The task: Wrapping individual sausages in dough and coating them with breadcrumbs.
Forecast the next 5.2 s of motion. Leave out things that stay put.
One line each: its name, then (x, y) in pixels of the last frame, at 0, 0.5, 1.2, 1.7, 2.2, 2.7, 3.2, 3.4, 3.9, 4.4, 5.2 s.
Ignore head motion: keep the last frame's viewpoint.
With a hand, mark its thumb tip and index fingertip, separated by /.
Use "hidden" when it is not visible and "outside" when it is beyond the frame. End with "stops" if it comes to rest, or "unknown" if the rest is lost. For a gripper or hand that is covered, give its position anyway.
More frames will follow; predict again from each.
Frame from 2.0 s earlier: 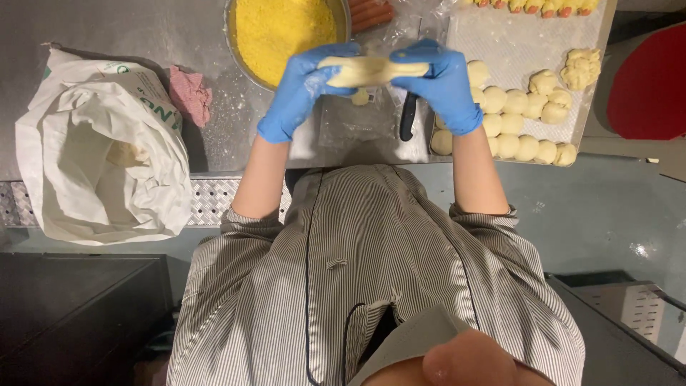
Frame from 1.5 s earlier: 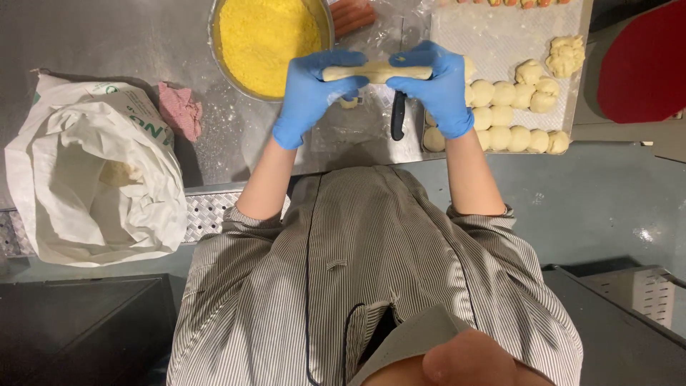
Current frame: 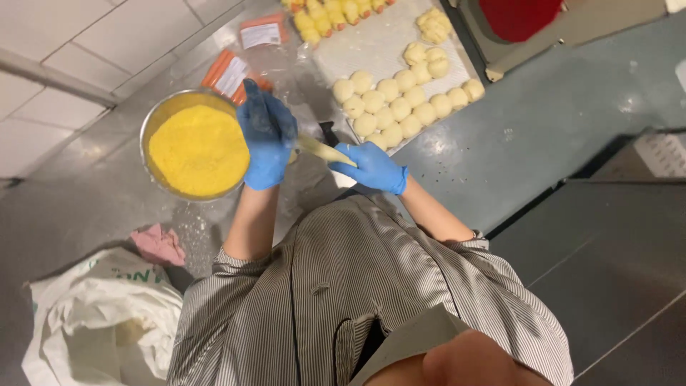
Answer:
pale dough piece: (319, 149) (353, 141) (334, 116) (336, 101) (344, 106) (350, 100) (316, 96) (316, 104) (264, 124) (236, 162) (247, 202)
orange-pink sausage: hidden hidden hidden hidden hidden (286, 98) (302, 87) (305, 94) (247, 121) (204, 167) (257, 222)
left hand: (251, 90)/(277, 112) (295, 51)/(308, 89) (307, 103)/(318, 88) (275, 63)/(266, 43) (277, 47)/(271, 41) (288, 102)/(285, 98) (310, 100)/(297, 61) (309, 111)/(296, 76) (247, 136)/(248, 120) (199, 181)/(229, 165) (244, 218)/(246, 220)
right hand: (333, 167)/(333, 160) (366, 171)/(366, 151) (326, 135)/(324, 125) (331, 110)/(326, 109) (341, 112)/(336, 112) (346, 107)/(344, 103) (319, 103)/(320, 89) (318, 99)/(317, 94) (286, 137)/(276, 119) (271, 169)/(266, 181) (233, 195)/(218, 187)

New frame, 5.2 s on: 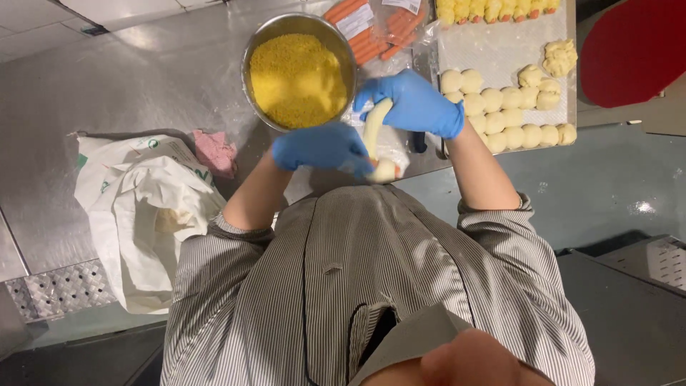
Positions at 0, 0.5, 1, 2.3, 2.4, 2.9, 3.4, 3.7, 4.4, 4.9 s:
pale dough piece: (374, 145) (376, 164) (352, 72) (357, 122) (359, 118) (343, 99) (348, 99) (353, 102) (353, 107) (352, 120)
orange-pink sausage: (372, 167) (375, 166) (350, 71) (364, 125) (366, 119) (352, 97) (355, 92) (359, 94) (361, 96) (359, 112)
left hand: (366, 159)/(357, 161) (343, 163)/(356, 156) (334, 100)/(337, 88) (363, 151)/(386, 100) (361, 146)/(375, 120) (361, 122)/(366, 64) (367, 108)/(367, 76) (375, 115)/(369, 90) (372, 108)/(369, 97) (369, 126)/(374, 108)
right hand: (367, 133)/(355, 119) (357, 144)/(342, 131) (357, 104)/(350, 99) (365, 110)/(355, 99) (375, 103)/(367, 89) (369, 114)/(367, 101) (364, 109)/(366, 95) (371, 112)/(373, 99) (353, 123)/(364, 108) (367, 113)/(345, 103)

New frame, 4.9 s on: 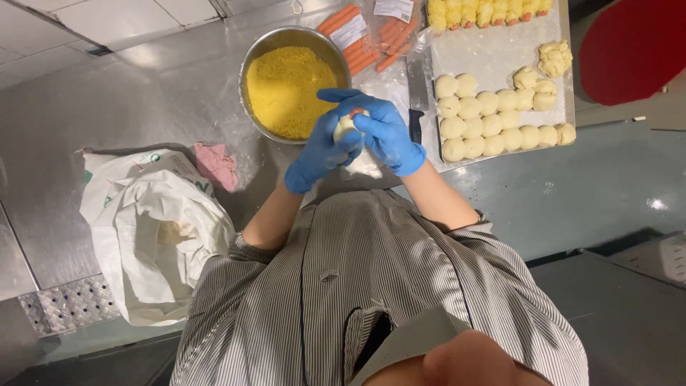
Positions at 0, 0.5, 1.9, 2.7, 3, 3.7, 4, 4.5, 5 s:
pale dough piece: (346, 127) (284, 83) stops
pale dough piece: (466, 85) (466, 85) (529, 52) (174, 178) (167, 184) (160, 192) (119, 220) (143, 211) (156, 194)
orange-pink sausage: (353, 118) (284, 80) stops
white flour sack with green print: (153, 233) (153, 233) (153, 233) (158, 224) (154, 234) (165, 229) (136, 250) (164, 226) (169, 223)
left hand: (360, 133)/(365, 114) (310, 85)/(288, 64) (199, 218)/(193, 218) (131, 236)/(100, 214) (124, 238)/(112, 234) (183, 225)/(178, 215) (139, 263)/(129, 239) (159, 219)/(159, 218) (192, 213)/(190, 210)
right hand: (356, 120)/(335, 111) (455, 89)/(458, 67) (519, 52)/(525, 44) (185, 173)/(169, 169) (181, 173)/(164, 172) (175, 186)/(154, 177) (147, 220)/(124, 217) (159, 204)/(136, 197) (176, 185)/(153, 178)

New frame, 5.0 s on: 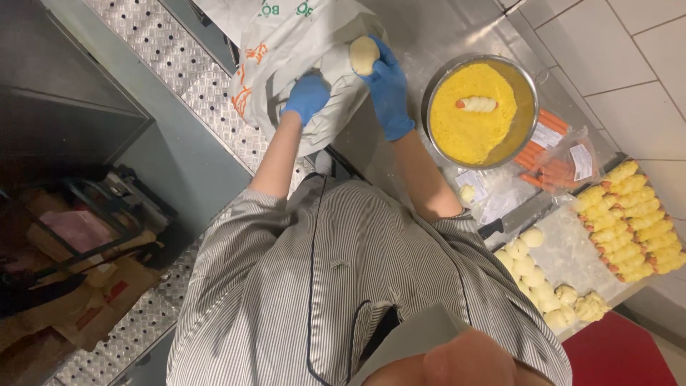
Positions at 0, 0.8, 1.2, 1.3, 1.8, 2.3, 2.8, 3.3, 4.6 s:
pale dough piece: (363, 55) (324, 46) (340, 56) (343, 56) (356, 55) (390, 82) (481, 138) (532, 210) (560, 243)
left hand: (325, 83)/(323, 78) (291, 72)/(317, 49) (297, 71)/(320, 47) (310, 78)/(330, 60) (347, 90)/(351, 82) (379, 79)/(383, 54) (463, 130)/(470, 118) (510, 193)/(521, 182) (552, 227)/(555, 221)
right hand: (375, 67)/(371, 42) (346, 60)/(337, 52) (351, 70)/(344, 54) (358, 66)/(353, 49) (371, 67)/(362, 53) (406, 75)/(402, 57) (497, 152)/(498, 140) (539, 224)/(547, 212) (575, 269)/(577, 249)

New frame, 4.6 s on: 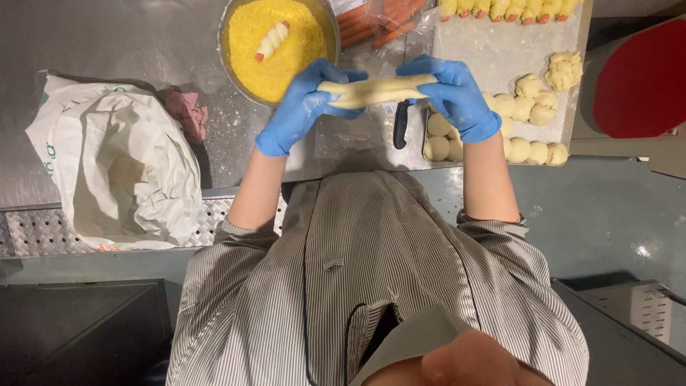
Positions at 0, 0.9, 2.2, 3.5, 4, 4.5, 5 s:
pale dough piece: (377, 91) (379, 88) (355, 98) (456, 91) (433, 73) (408, 83) (382, 97)
orange-pink sausage: (393, 34) (393, 34) (393, 34) (408, 46) (429, 54) (397, 71) (370, 71)
left hand: (332, 94)/(350, 79) (343, 94)/(343, 75) (318, 25)/(323, 60) (400, 51)/(401, 44) (423, 75)/(424, 36) (395, 84)/(395, 57) (358, 68)/(388, 62)
right hand: (424, 92)/(407, 74) (425, 102)/(424, 86) (369, 136)/(366, 125) (446, 91)/(460, 80) (438, 70)/(440, 59) (411, 96)/(422, 74) (402, 134)/(396, 158)

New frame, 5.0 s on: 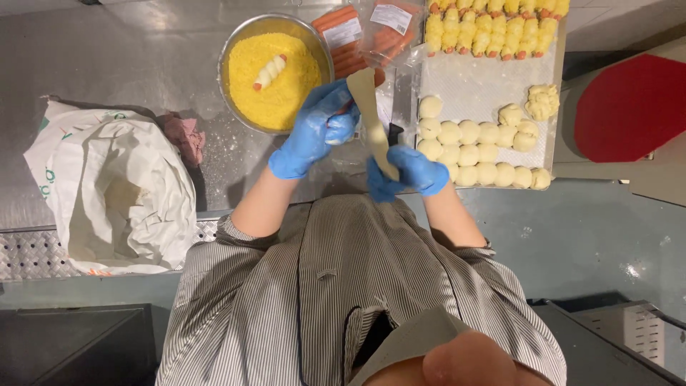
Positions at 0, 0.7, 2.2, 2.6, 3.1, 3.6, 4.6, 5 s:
pale dough piece: (371, 116) (355, 98) (366, 132) (361, 132) (349, 98) (347, 113) (338, 82) (342, 92)
orange-pink sausage: (359, 92) (345, 90) (362, 115) (356, 121) (341, 86) (338, 104) (333, 74) (342, 85)
left hand: (347, 89)/(376, 84) (340, 107)/(346, 109) (362, 119)/(362, 137) (344, 122)/(345, 139) (339, 120)/(333, 117) (331, 121)/(331, 134) (329, 94)/(330, 90) (332, 96)/(343, 110)
right hand: (390, 151)/(385, 174) (372, 141)/(358, 124) (362, 182)/(355, 178) (378, 175)/(376, 181) (365, 131)/(362, 101) (359, 169)/(349, 174) (364, 126)/(374, 118) (348, 145)/(337, 141)

